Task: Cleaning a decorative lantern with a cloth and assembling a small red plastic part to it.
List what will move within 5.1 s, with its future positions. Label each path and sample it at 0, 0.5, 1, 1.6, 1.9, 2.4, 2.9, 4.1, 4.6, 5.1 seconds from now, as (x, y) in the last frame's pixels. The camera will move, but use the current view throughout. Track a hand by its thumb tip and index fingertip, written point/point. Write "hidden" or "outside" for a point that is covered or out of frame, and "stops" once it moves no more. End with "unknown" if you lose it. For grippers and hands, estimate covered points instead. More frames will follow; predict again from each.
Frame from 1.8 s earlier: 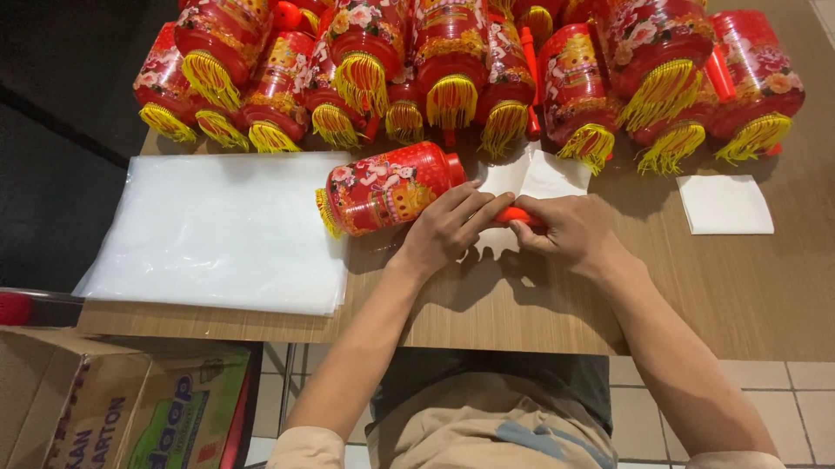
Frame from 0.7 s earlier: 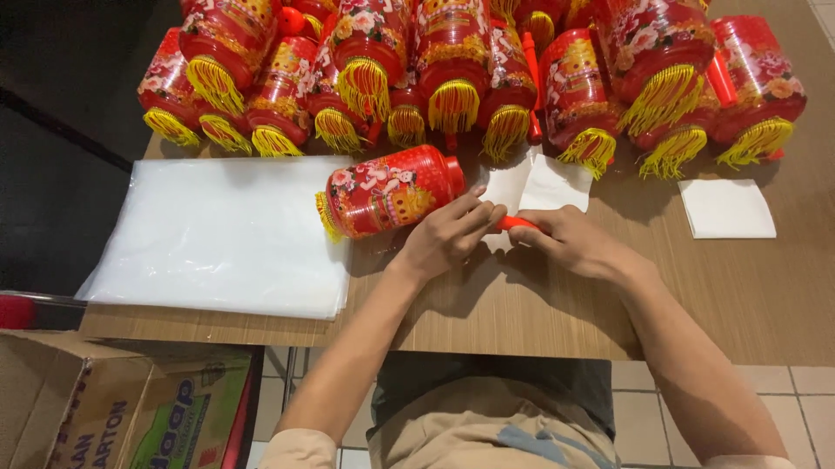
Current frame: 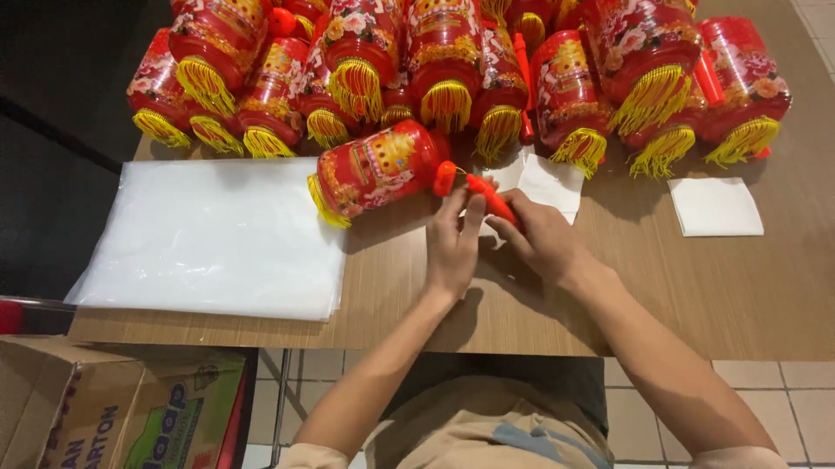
red plastic lantern handle: (494, 202) (490, 226) (496, 229) (510, 199) (512, 199) (507, 201) (510, 200) (501, 202) (491, 211) (496, 234)
left hand: (484, 194)/(493, 185) (476, 150)/(470, 203) (485, 153)/(469, 204) (499, 175)/(509, 159) (502, 175)/(519, 154) (490, 172)/(516, 164) (499, 176)/(524, 172) (484, 168)/(516, 159) (463, 163)/(470, 184) (482, 156)/(462, 210)
right hand: (490, 223)/(495, 206) (487, 236)/(496, 230) (494, 236)/(502, 260) (503, 203)/(516, 207) (509, 205)/(516, 224) (500, 206)/(505, 213) (502, 194)/(503, 221) (501, 215)/(498, 225) (489, 222)/(499, 221) (485, 245)/(500, 254)

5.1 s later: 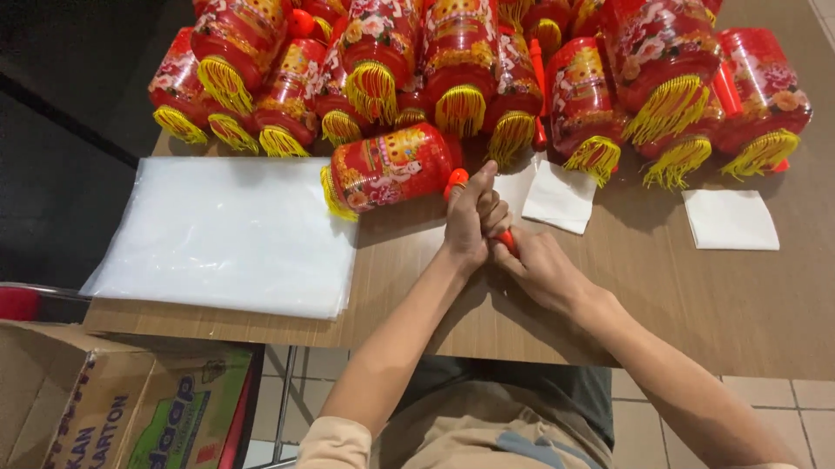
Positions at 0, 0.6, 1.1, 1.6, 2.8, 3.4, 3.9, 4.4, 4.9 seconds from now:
red plastic lantern handle: (505, 237) (505, 238) (505, 236) (520, 204) (515, 196) (516, 190) (526, 196) stops
left hand: (494, 159)/(472, 211) (494, 165)/(470, 214) (495, 165)/(471, 214) (499, 170)/(506, 149) (497, 170)/(521, 161) (500, 175)/(523, 153) (519, 182)/(539, 156) stops
right hand: (494, 247)/(508, 258) (494, 245)/(513, 266) (488, 245)/(512, 265) (508, 210)/(513, 206) (515, 206)/(500, 193) (522, 200)/(507, 200) (525, 188)/(507, 200) (527, 193)/(515, 197) (523, 193)/(514, 209)

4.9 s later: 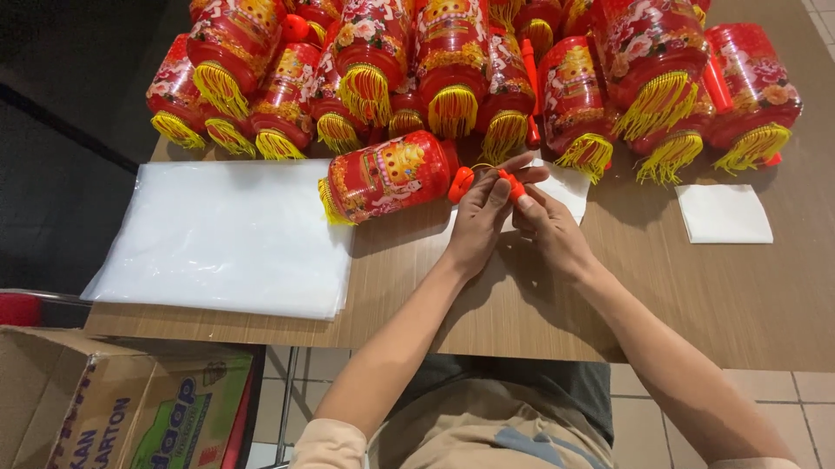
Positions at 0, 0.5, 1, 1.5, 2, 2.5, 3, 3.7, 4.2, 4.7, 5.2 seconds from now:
red lantern with yellow tassel: (389, 176) (389, 176) (391, 198) (386, 203) (384, 191) (409, 184) (463, 181) (457, 188) (453, 165) (454, 165) (465, 172)
red plastic lantern handle: (517, 190) (533, 197) (530, 219) (524, 218) (535, 208) (546, 196) (583, 180) (566, 179) (588, 171) (594, 179) (587, 190)
left hand: (507, 179)/(530, 152) (512, 213)/(497, 250) (497, 213)/(496, 212) (503, 197)/(493, 214) (507, 202)/(502, 197) (418, 231)/(402, 145) (439, 177)/(462, 154) (405, 175)/(459, 168) (469, 212)/(411, 136) (468, 203)/(434, 144) (469, 205)/(453, 155)
right hand: (516, 192)/(508, 208) (524, 215)/(529, 186) (521, 222)/(527, 226) (525, 225)/(541, 223) (535, 218)/(540, 202) (539, 210)/(546, 192) (590, 175)/(562, 172) (571, 178)/(544, 182) (588, 173)/(566, 167) (599, 173)/(580, 150) (573, 184)/(561, 187)

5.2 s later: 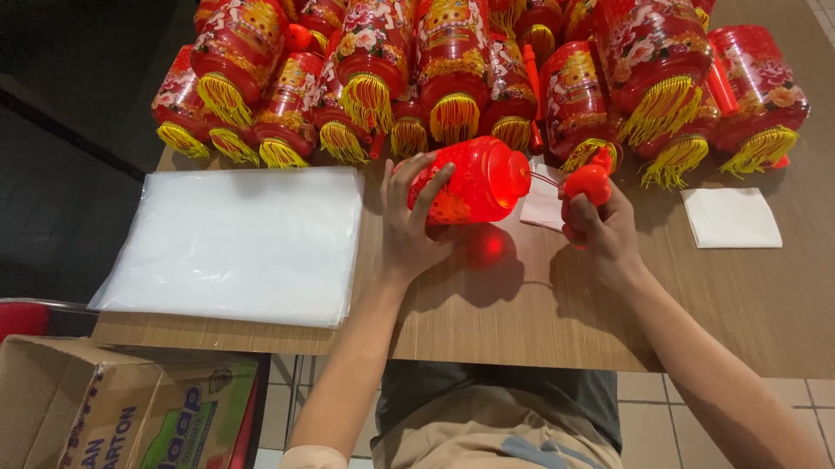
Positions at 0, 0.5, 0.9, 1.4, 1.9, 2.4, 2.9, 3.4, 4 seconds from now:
red plastic lantern handle: (588, 198) (589, 196) (585, 200) (583, 204) (564, 236) (608, 203) stops
left hand: (470, 214)/(452, 166) (470, 209)/(450, 166) (470, 209)/(449, 164) (470, 210)/(449, 165) (472, 209)/(444, 163) (472, 217)/(464, 172) (472, 217)/(471, 176) (475, 219)/(469, 176) (475, 217)/(462, 172)
right hand: (574, 193)/(563, 194) (602, 166)/(570, 188) (600, 166)/(561, 191) (597, 170)/(561, 192) (532, 229)/(543, 196) (578, 189)/(571, 243) (580, 189)/(583, 237) (586, 186)/(582, 229) (604, 178)/(564, 208)

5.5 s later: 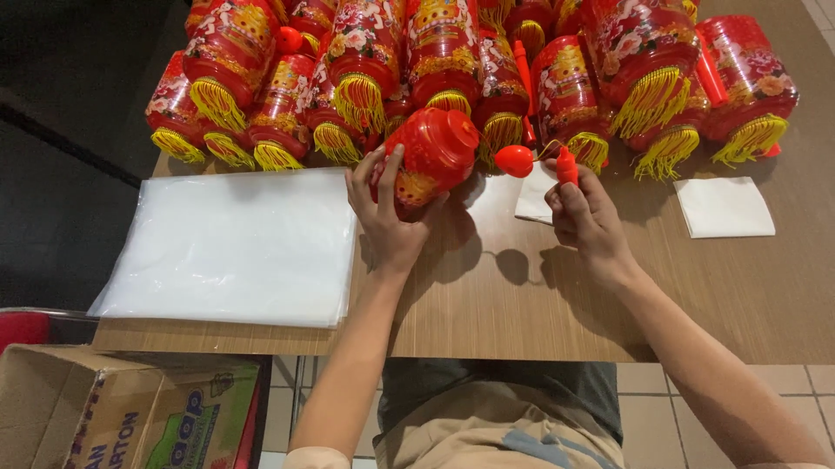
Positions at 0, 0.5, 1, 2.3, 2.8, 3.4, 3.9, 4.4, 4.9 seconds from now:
red lantern with yellow tassel: (427, 159) (445, 173) (404, 182) (383, 198) stops
red plastic lantern handle: (568, 180) (601, 184) (539, 211) (521, 236) stops
left hand: (449, 190)/(398, 147) (463, 209)/(438, 159) (419, 220)/(411, 160) (500, 247)/(490, 233) (491, 236)/(485, 233) (496, 246)/(485, 231) (493, 238)/(484, 227) stops
right hand: (569, 186)/(551, 165) (554, 192)/(575, 160) (523, 223)/(535, 194) (517, 243)/(517, 227) (521, 239)/(517, 221) (515, 239)/(516, 222) (521, 228)/(519, 222) (518, 234)/(518, 220) (523, 238)/(517, 202)

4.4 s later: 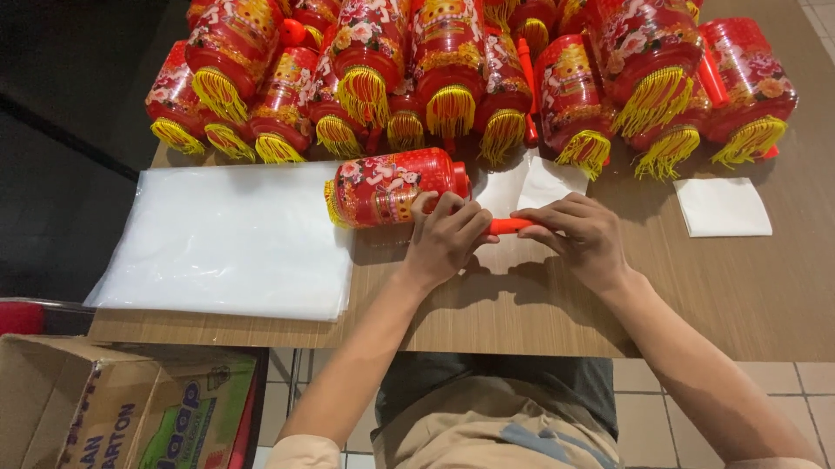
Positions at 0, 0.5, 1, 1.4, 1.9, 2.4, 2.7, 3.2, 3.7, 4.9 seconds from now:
red plastic lantern handle: (518, 227) (524, 225) (519, 231) (517, 226) (520, 223) (517, 225) (517, 228) (533, 223) (513, 206) (477, 205)
small red handle cap: hidden hidden hidden hidden hidden hidden hidden (484, 220) (461, 260) (457, 260)
left hand: (499, 238)/(487, 223) (497, 233)/(488, 219) (500, 242)/(482, 229) (496, 233)/(484, 222) (496, 233)/(479, 220) (499, 237)/(475, 226) (499, 236)/(481, 222) (497, 232)/(477, 222) (487, 219)/(486, 200) (458, 209)/(460, 196)
right hand: (520, 229)/(520, 215) (526, 232)/(520, 197) (522, 238)/(519, 218) (521, 227)/(518, 218) (514, 232)/(516, 217) (513, 233)/(510, 219) (511, 234)/(518, 219) (515, 228)/(521, 207) (538, 203)/(542, 193) (625, 213)/(639, 209)

